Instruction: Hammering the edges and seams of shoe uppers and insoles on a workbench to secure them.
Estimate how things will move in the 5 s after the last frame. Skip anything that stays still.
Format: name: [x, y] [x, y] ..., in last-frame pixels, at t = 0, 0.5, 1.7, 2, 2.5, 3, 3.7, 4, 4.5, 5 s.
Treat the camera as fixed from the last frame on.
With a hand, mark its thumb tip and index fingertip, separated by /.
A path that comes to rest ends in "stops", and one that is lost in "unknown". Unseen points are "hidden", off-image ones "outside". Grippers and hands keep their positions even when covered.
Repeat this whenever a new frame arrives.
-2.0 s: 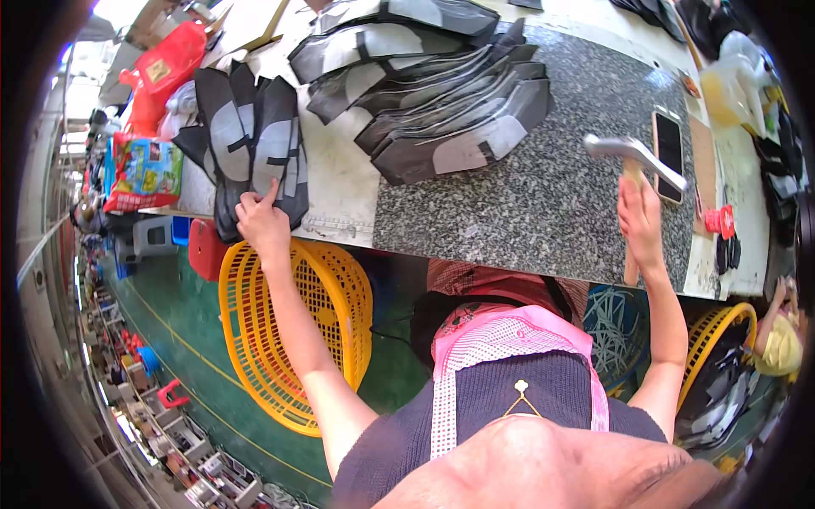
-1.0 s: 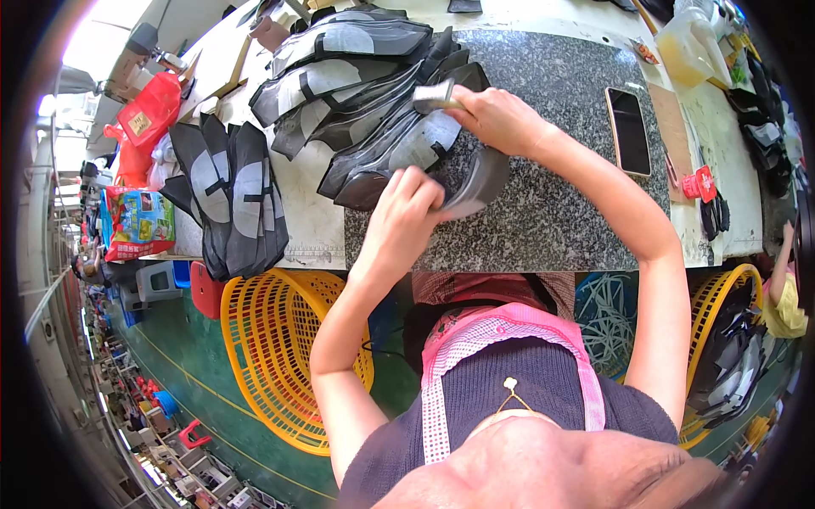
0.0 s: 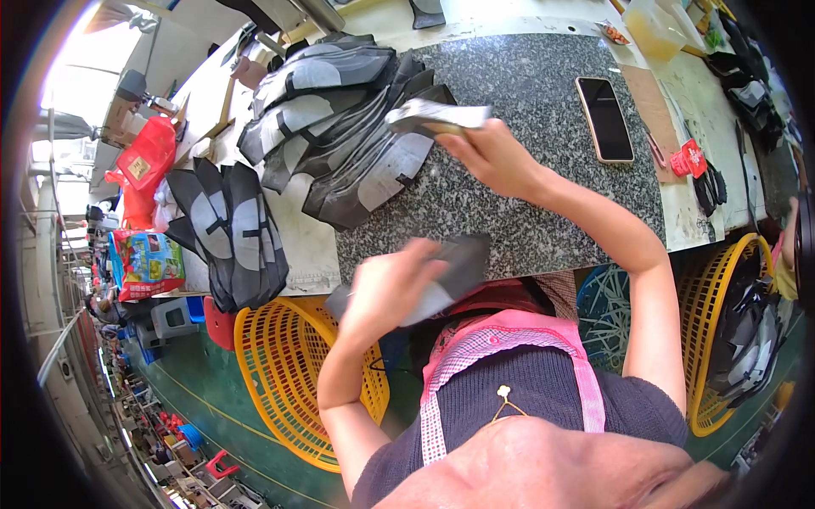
steel hammer with wooden handle: [446, 126] [580, 245] [589, 234] [573, 245] [553, 251] [549, 258] [594, 215] [579, 223] [574, 240] [552, 245]
black and grey shoe upper: [427, 290] [489, 267] [489, 276] [487, 279] [487, 282] [488, 284] [505, 269] [509, 259] [509, 263] [506, 266]
left hand: [436, 261]/[429, 246] [522, 233]/[524, 218] [519, 241]/[523, 234] [515, 244]/[519, 236] [508, 251]/[510, 245] [502, 261]/[503, 253] [517, 243]/[518, 238] [514, 239]/[514, 233] [508, 243]/[515, 234] [489, 263]/[499, 247]
right hand: [447, 140]/[446, 134] [573, 253]/[574, 246] [579, 243]/[583, 239] [569, 253]/[578, 248] [560, 261]/[569, 248] [557, 266]/[562, 251] [581, 229]/[586, 222] [573, 235]/[577, 225] [569, 253]/[576, 240] [559, 256]/[562, 243]

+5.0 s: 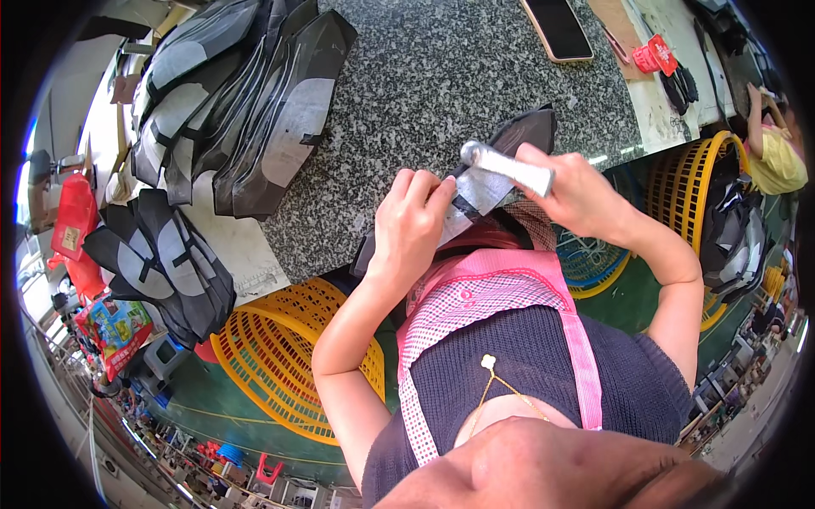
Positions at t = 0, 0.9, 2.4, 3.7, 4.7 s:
steel hammer with wooden handle: [513, 171] [495, 192] [486, 200] [475, 200] [561, 54]
black and grey shoe upper: [463, 202] [459, 212] [494, 155] [484, 165] [350, 209]
left hand: [443, 205]/[450, 184] [429, 222]/[428, 209] [426, 211]/[428, 195] [423, 224]/[416, 216] [304, 245]/[284, 218]
right hand: [524, 181]/[526, 166] [494, 210]/[495, 192] [503, 203]/[500, 182] [481, 212]/[475, 195] [558, 71]/[545, 88]

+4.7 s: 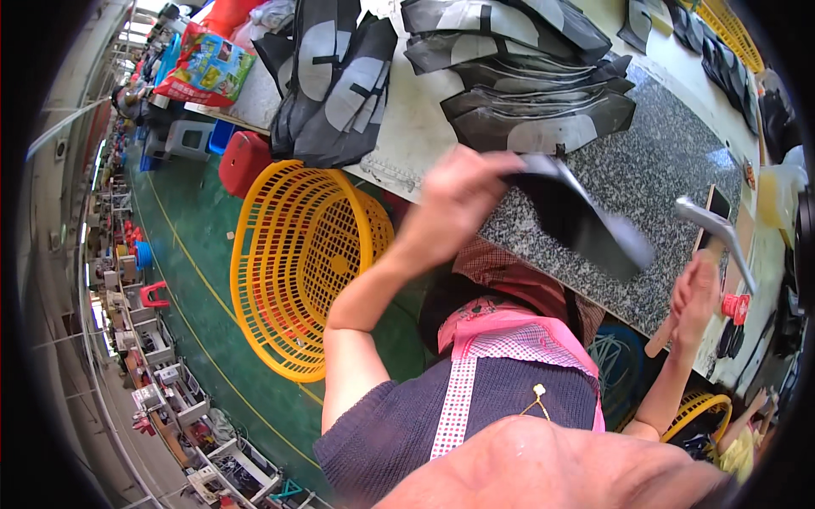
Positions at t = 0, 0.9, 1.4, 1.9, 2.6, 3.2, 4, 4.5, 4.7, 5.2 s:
steel hammer with wooden handle: [709, 252] [551, 114] [572, 112] [640, 213] [623, 309] [627, 292] [644, 283] [623, 285] [637, 285] [611, 291]
black and grey shoe upper: [570, 210] [362, 82] stops
black and grey shoe upper: [550, 131] [523, 128] [602, 217] [553, 257] [555, 269] [553, 272] [550, 269] [549, 271] [548, 270] [544, 276]
left hand: [491, 192]/[508, 163] [514, 128]/[503, 111] [600, 284]/[597, 272] [517, 234]/[530, 216] [599, 254]/[601, 249] [593, 260]/[600, 255] [583, 265]/[594, 261] [576, 268]/[587, 263] [577, 268]/[587, 262] [564, 267]/[566, 262]
right hand: [701, 259]/[685, 261] [553, 122]/[563, 118] [545, 113]/[555, 101] [633, 222]/[631, 212] [619, 316]/[621, 301] [627, 302]/[632, 296] [628, 292]/[632, 288] [627, 291]/[633, 288] [624, 294]/[632, 286] [610, 303]/[620, 295]

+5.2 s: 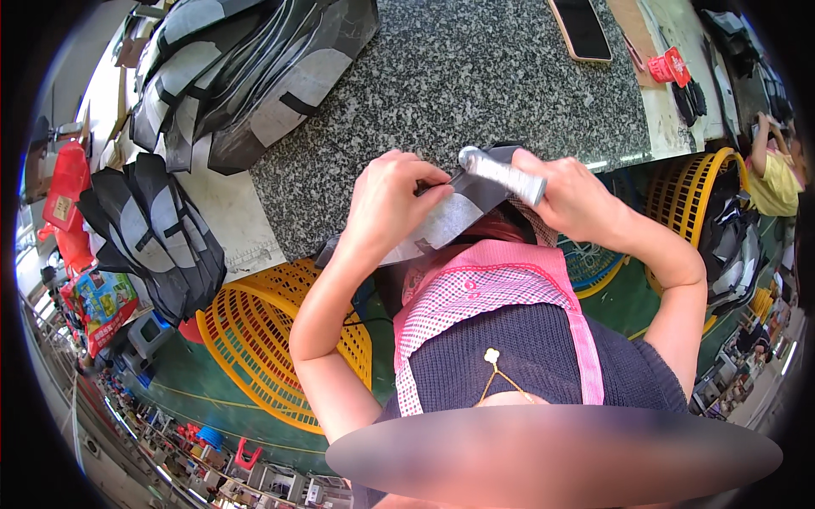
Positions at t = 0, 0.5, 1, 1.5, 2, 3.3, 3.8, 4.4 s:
steel hammer with wooden handle: [509, 176] [500, 175] [557, 119] [553, 124] [525, 138] [473, 203] [523, 146] [508, 169]
black and grey shoe upper: [430, 223] [433, 224] [470, 181] [481, 172] [477, 175] [479, 173] [516, 123] [514, 125]
left hand: [445, 194]/[442, 187] [433, 206]/[432, 199] [466, 155]/[466, 147] [455, 175]/[461, 153] [457, 168]/[454, 163] [428, 215]/[427, 208] [461, 164]/[457, 157] [450, 173]/[445, 163]
right hand: [518, 188]/[523, 170] [511, 190]/[514, 172] [543, 141]/[538, 125] [542, 146]/[536, 125] [527, 155]/[532, 142] [496, 204]/[496, 187] [533, 163]/[540, 147] [518, 180]/[523, 163]

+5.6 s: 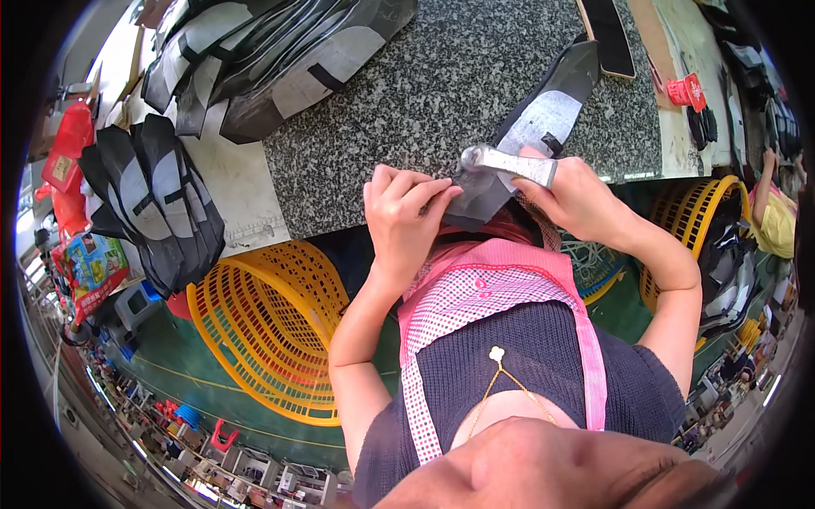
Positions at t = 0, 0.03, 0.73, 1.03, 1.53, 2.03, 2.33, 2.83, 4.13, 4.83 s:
steel hammer with wooden handle: [516, 169] [516, 170] [516, 186] [511, 184] [658, 78] [515, 10] outside outside [402, 33] [604, 88]
black and grey shoe upper: [532, 134] [534, 134] [531, 137] [527, 130] [175, 138] [139, 194] stops
black and grey shoe upper: [325, 70] [325, 70] [325, 70] [325, 70] [325, 70] [325, 70] [322, 72] [363, 89] [186, 344] [445, 193]
black and grey shoe upper: hidden hidden hidden hidden hidden hidden hidden [332, 48] [309, 69] [329, 32]
left hand: [453, 191]/[447, 181] [454, 192]/[447, 184] [460, 202]/[455, 190] [487, 218]/[487, 190] [233, 224]/[209, 210] [206, 167]/[192, 157] [371, 43]/[347, 25] [363, 102]/[356, 89] [137, 422]/[129, 400] [505, 161]/[511, 138]
right hand: [526, 192]/[527, 175] [527, 190]/[528, 173] [517, 193]/[519, 179] [512, 196]/[511, 178] [659, 85]/[636, 98] [511, 19]/[497, 21] [387, 5]/[396, 4] [365, 1]/outside [335, 3]/outside [607, 97]/[581, 105]

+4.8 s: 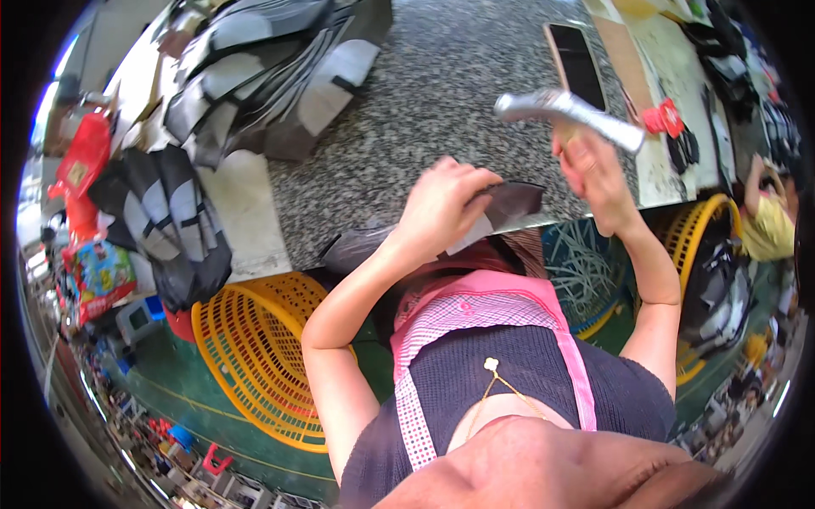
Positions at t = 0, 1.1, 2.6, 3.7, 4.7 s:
steel hammer with wooden handle: [572, 131] [568, 172] [524, 205] [542, 181] [533, 189]
black and grey shoe upper: [433, 232] [456, 227] [451, 238] [492, 200] [486, 212]
left hand: [487, 203]/[494, 181] [488, 186]/[495, 178] [460, 213]/[461, 208] [486, 181]/[484, 175] [462, 217]/[462, 204]
right hand: [572, 140]/[553, 149] [556, 190]/[550, 178] [530, 215]/[534, 205] [546, 191]/[546, 177] [533, 204]/[531, 190]

